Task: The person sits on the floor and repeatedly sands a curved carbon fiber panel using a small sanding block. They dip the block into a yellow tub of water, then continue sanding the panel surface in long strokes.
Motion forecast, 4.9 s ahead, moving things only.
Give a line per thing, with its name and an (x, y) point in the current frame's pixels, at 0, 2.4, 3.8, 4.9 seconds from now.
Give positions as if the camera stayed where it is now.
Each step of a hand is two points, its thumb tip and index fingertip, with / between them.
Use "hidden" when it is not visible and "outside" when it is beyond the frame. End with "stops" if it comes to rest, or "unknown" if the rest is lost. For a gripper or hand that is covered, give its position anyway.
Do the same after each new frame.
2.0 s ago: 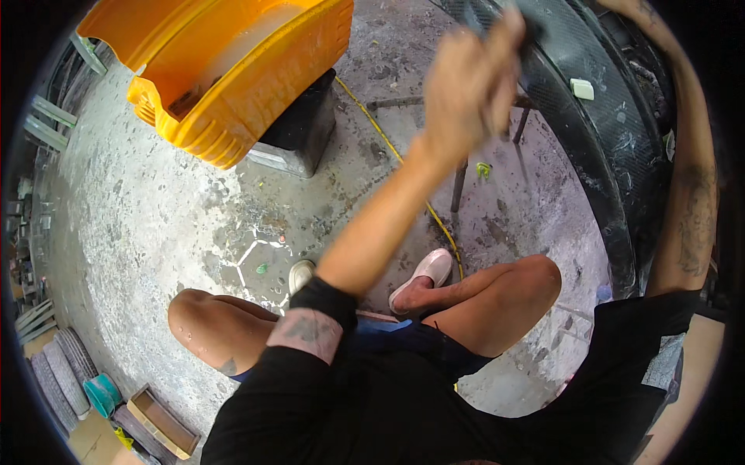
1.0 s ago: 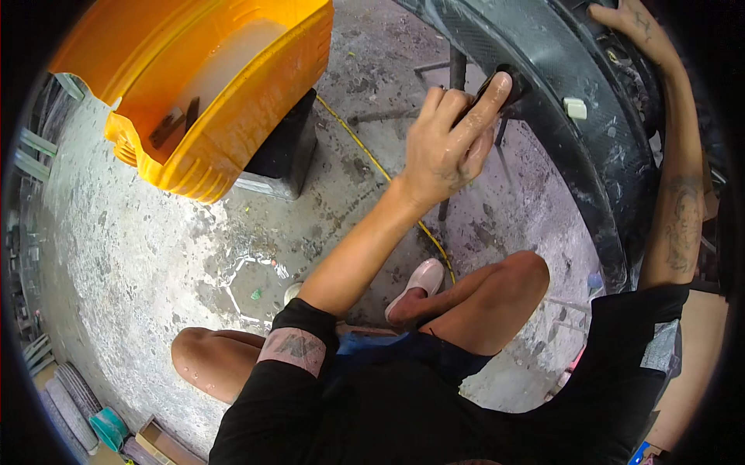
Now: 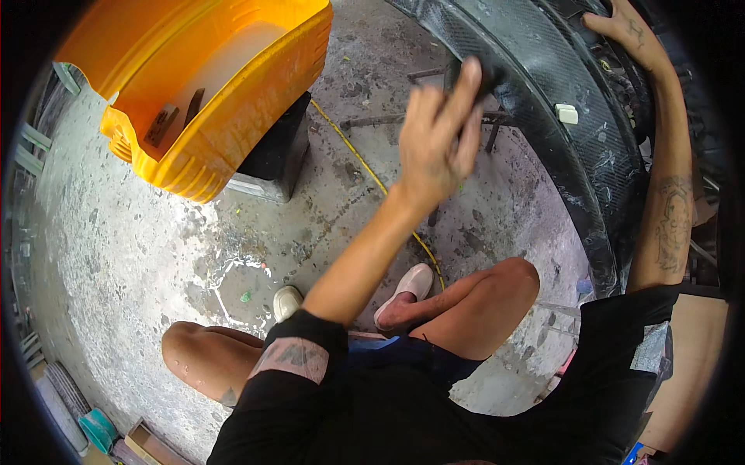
sanding block wrapped in black sandpaper: (473, 79) (464, 39) hidden (341, 229)
left hand: (467, 90)/(471, 40) (491, 51)/(485, 10) (228, 56)/(235, 45) (328, 244)/(344, 202)
right hand: (588, 22)/outside (575, 17)/outside (587, 19)/outside (574, 16)/outside

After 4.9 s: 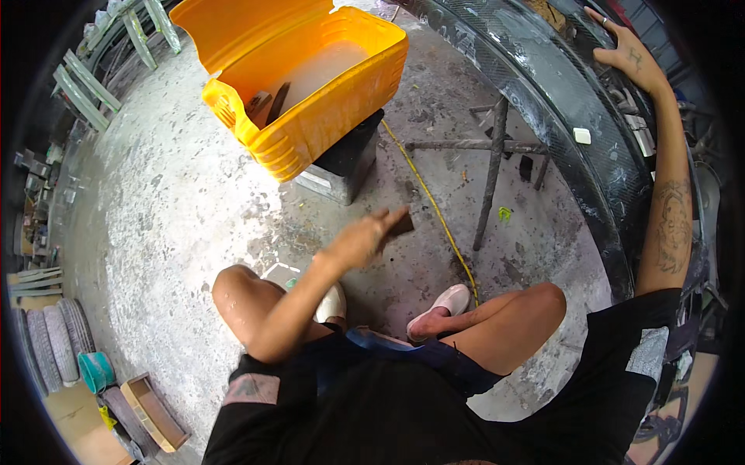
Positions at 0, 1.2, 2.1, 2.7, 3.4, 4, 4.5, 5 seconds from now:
sanding block wrapped in black sandpaper: (398, 226) (412, 259) (442, 251) (428, 245) (422, 248) (410, 249) stops
small white soap bar: (582, 136) (582, 136) (582, 136) (582, 136) (582, 136) (582, 136) (580, 145) (564, 181)
left hand: (385, 238)/(404, 203) (400, 272)/(417, 241) (424, 262)/(438, 239) (415, 258)/(427, 230) (409, 260)/(422, 229) (399, 263)/(411, 231) stops
right hand: (597, 57)/(584, 14) (468, 105)/(459, 53) (288, 102)/(298, 99) (307, 34)/(326, 45) (536, 237)/(520, 195) (517, 217)/(504, 186) (590, 151)/(579, 129) (575, 188)/(574, 172)

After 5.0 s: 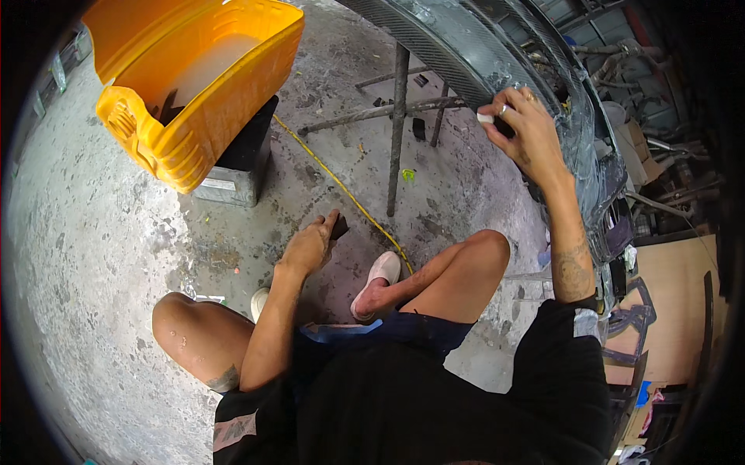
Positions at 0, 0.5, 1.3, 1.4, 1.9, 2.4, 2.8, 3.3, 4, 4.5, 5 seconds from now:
sanding block wrapped in black sandpaper: (336, 228) (335, 229) (339, 228) (339, 228) (338, 229) (335, 228) (337, 221) (326, 214) (329, 210) (326, 208) (325, 220)
small white soap bar: (485, 117) (524, 103) (495, 92) (495, 92) (499, 138) (535, 136) (533, 142) stops
left hand: (329, 244)/(332, 210) (325, 245)/(330, 211) (333, 243)/(337, 209) (332, 244)/(336, 210) (331, 245)/(335, 210) (329, 244)/(333, 211) (334, 239)/(333, 205) (320, 197)/(328, 181) (326, 192)/(320, 173) (320, 193)/(325, 176) (322, 201)/(329, 187)
right hand: (493, 124)/(491, 110) (523, 112)/(527, 96) (500, 99)/(498, 86) (500, 99)/(498, 88) (506, 148)/(503, 140) (539, 137)/(542, 130) (497, 169)/(505, 150) (342, 187)/(338, 167) (342, 187)/(347, 173) (344, 186)/(347, 186) (339, 199)/(327, 192)

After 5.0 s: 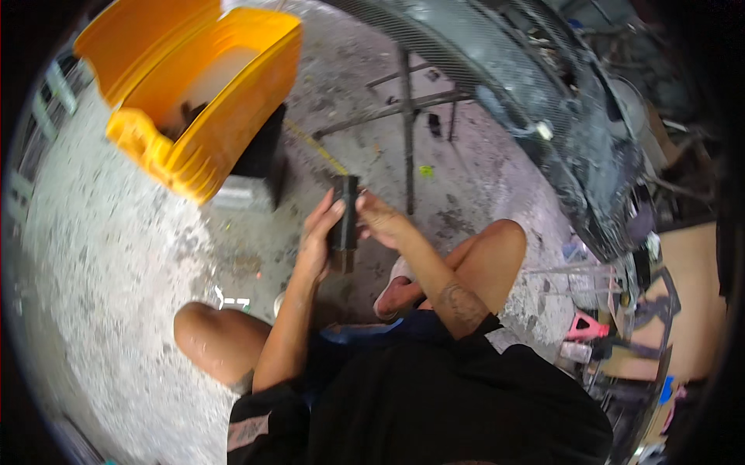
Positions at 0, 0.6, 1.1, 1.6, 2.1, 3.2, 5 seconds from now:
sanding block wrapped in black sandpaper: (343, 221) (362, 223) (309, 170) (216, 76) (221, 43) (326, 228) (335, 252)
left hand: (337, 202)/(346, 188) (375, 219)/(359, 186) (312, 182)/(292, 134) (229, 77)/(232, 59) (220, 53)/(233, 30) (325, 241)/(325, 211) (334, 264)/(329, 239)
right hand: (356, 199)/(345, 193) (372, 202)/(369, 198) (359, 213)/(351, 187) (375, 227)/(369, 188) (370, 222)/(365, 188) (355, 198)/(364, 172) (490, 318)/(489, 312)

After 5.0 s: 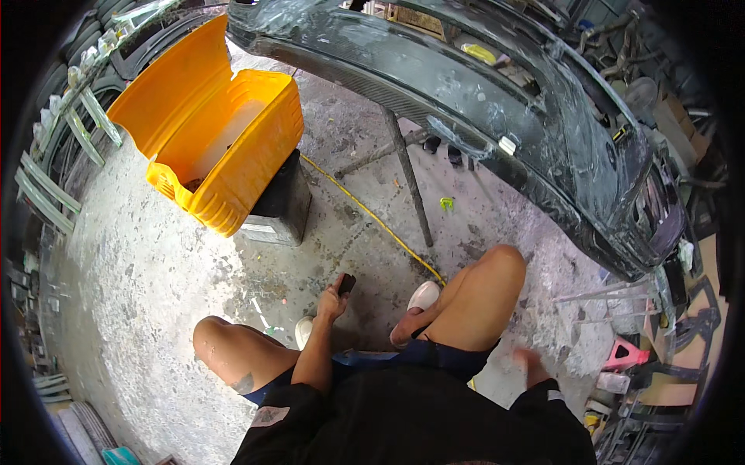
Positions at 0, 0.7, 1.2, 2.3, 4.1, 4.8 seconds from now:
sanding block wrapped in black sandpaper: (346, 285) (347, 278) (353, 165) (410, 129) (443, 145) (428, 136)
left hand: (345, 296)/(340, 272) (349, 288)/(344, 264) (353, 179)/(332, 144) (422, 146)/(399, 109) (448, 170)/(435, 135) (438, 148)/(419, 113)
right hand: (509, 346)/(509, 339) (512, 37)/(506, 4) (426, 12)/outside (475, 45)/(437, 15) (442, 21)/outside outside

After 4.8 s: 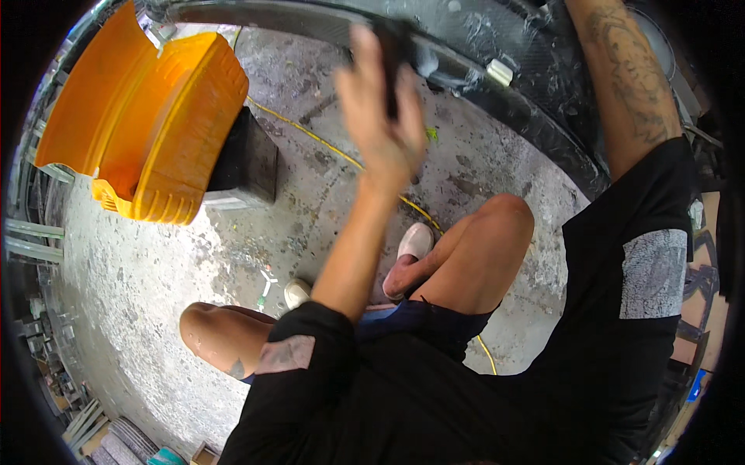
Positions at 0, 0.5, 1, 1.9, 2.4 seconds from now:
sanding block wrapped in black sandpaper: (390, 64) (440, 83) (379, 49) (275, 25) (283, 38)
left hand: (409, 78)/(370, 33) (430, 101)/(412, 56) (396, 67)/(350, 24) (300, 39)/(238, 16) (308, 49)/(247, 27)

